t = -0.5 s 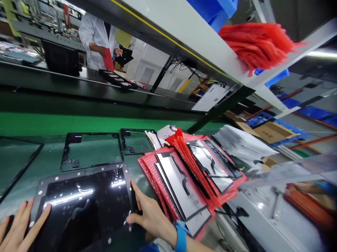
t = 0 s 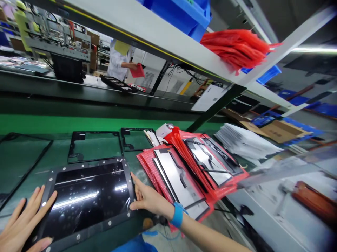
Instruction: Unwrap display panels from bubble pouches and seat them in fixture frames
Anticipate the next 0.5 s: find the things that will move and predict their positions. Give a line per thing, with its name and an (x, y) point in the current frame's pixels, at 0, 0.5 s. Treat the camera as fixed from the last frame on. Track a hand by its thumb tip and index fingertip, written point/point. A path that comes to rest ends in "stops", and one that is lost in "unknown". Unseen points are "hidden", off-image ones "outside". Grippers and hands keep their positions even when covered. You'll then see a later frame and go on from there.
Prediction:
right hand: (130, 209)/(131, 171) (125, 191)/(126, 171)

